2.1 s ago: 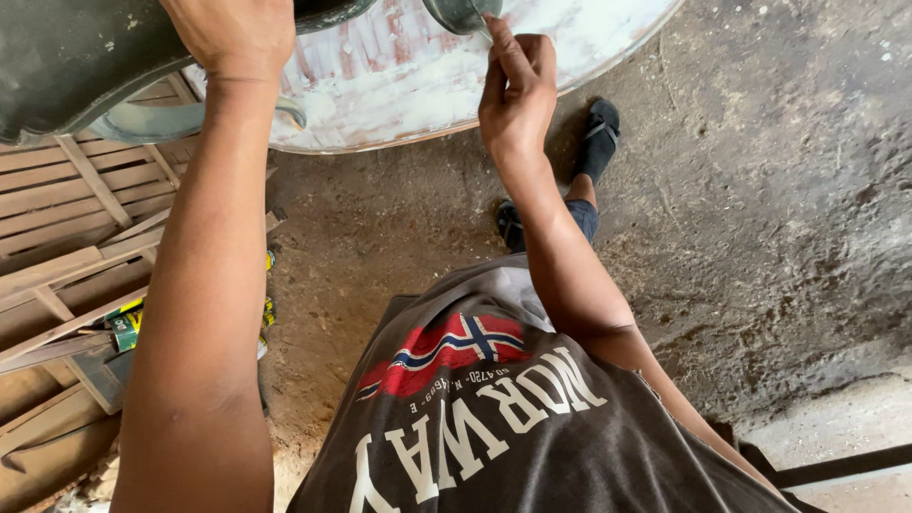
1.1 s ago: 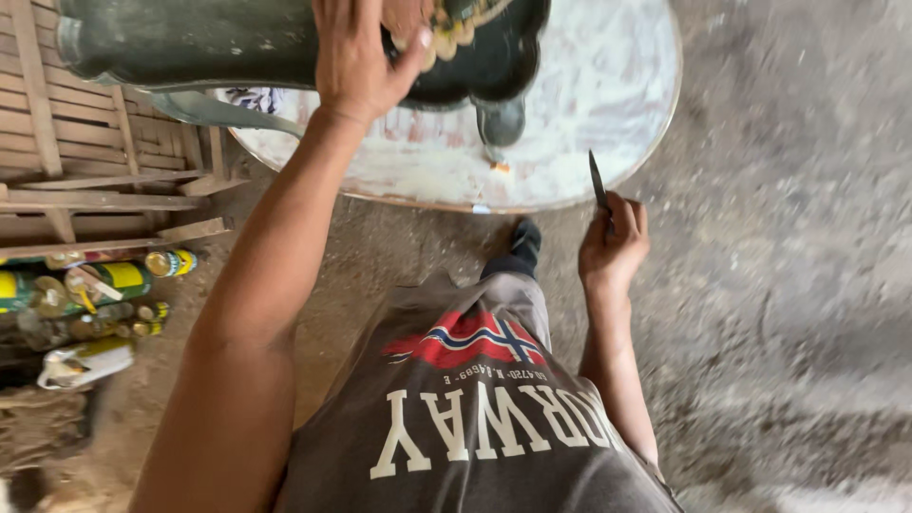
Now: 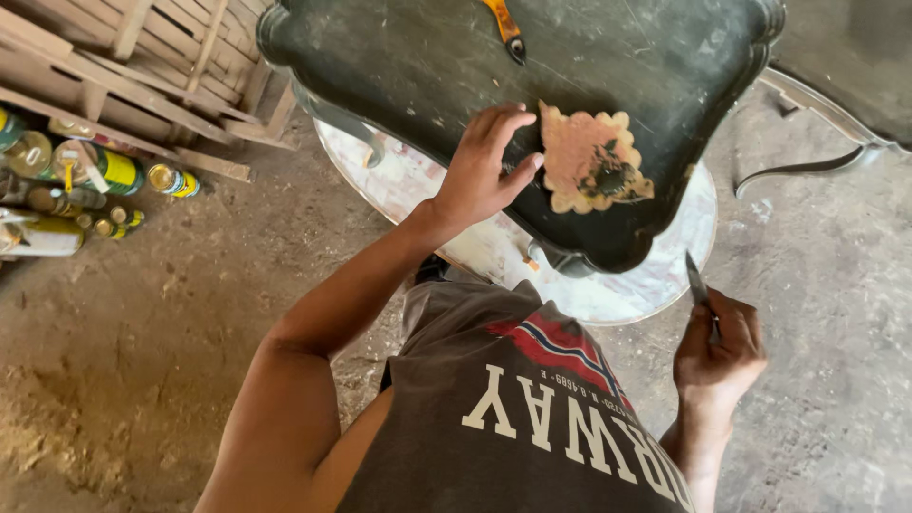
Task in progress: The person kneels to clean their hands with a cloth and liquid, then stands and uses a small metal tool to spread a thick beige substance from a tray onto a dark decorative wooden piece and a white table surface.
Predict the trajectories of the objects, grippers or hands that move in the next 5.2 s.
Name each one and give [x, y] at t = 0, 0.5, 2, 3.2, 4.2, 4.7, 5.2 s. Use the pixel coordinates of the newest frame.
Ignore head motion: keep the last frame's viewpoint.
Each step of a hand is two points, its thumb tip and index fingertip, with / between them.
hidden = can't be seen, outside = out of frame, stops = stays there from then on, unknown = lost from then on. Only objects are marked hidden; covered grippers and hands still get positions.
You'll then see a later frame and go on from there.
small metal putty knife: [697, 282] [595, 225] [604, 202] [604, 196] [634, 276] [777, 425] [696, 459]
scalloped putty tray: [591, 160] [591, 160] [591, 160] [591, 160] [594, 160] [663, 390] [602, 314]
orange-handled paintbrush: [502, 17] [502, 17] outside [433, 11] [433, 11] [433, 11] hidden
left hand: [536, 158]/[526, 117] [487, 91]/[486, 40] [460, 53]/[461, 12] [539, 221]/[591, 108] [554, 219]/[614, 98] [595, 437]/[670, 329] [590, 347]/[607, 289]
right hand: [707, 310]/[699, 298] [603, 251]/[605, 231] [614, 239]/[617, 216] [613, 239]/[613, 206] [637, 304]/[642, 284] [777, 456]/[767, 440] [707, 481]/[707, 472]

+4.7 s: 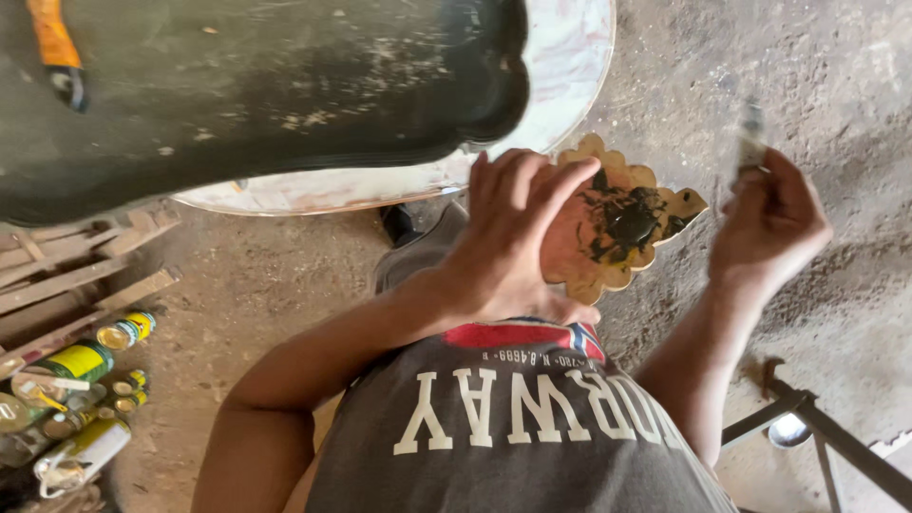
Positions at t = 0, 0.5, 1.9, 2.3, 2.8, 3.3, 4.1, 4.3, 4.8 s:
small metal putty knife: [751, 138] [701, 207] [595, 210] [680, 143] [736, 152] [655, 103] [526, 71] [526, 51] [533, 37]
scalloped putty tray: [616, 221] [540, 136] [488, 143] stops
orange-handled paintbrush: [53, 31] hidden [129, 101] [566, 151] [535, 94] [530, 109] stops
dark green wooden table with curved legs: [256, 78] [256, 78] [256, 78] [256, 78] [256, 78] [256, 78] outside outside outside
left hand: [587, 309]/[575, 165] [553, 173]/[526, 111] [151, 152]/[172, 160] [527, 217]/[526, 215] [543, 118]/[538, 123] [460, 218]/[441, 216] [355, 153]/[363, 136] [353, 142]/[358, 130] [346, 133]/[351, 125]
right hand: [767, 169]/[750, 160] [722, 218]/[718, 210] [618, 232]/[609, 213] [696, 175]/[686, 155] [753, 168]/[749, 150] [676, 124]/[670, 119] [530, 16]/[515, 23] [524, 2]/[511, 12] outside

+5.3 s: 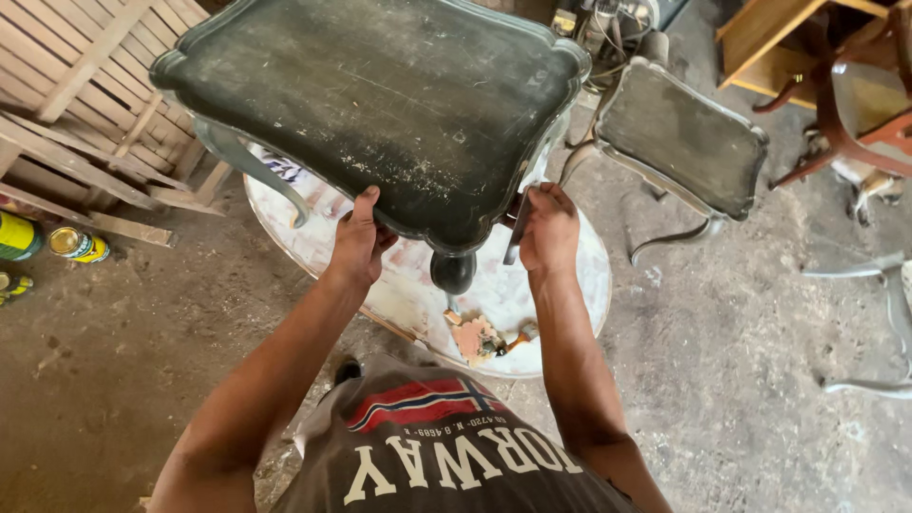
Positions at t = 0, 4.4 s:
small metal putty knife: [517, 228] [362, 144]
dark green wooden table with curved legs: [382, 97] [323, 136]
right hand: [536, 188]/[533, 186] [382, 161]/[369, 141]

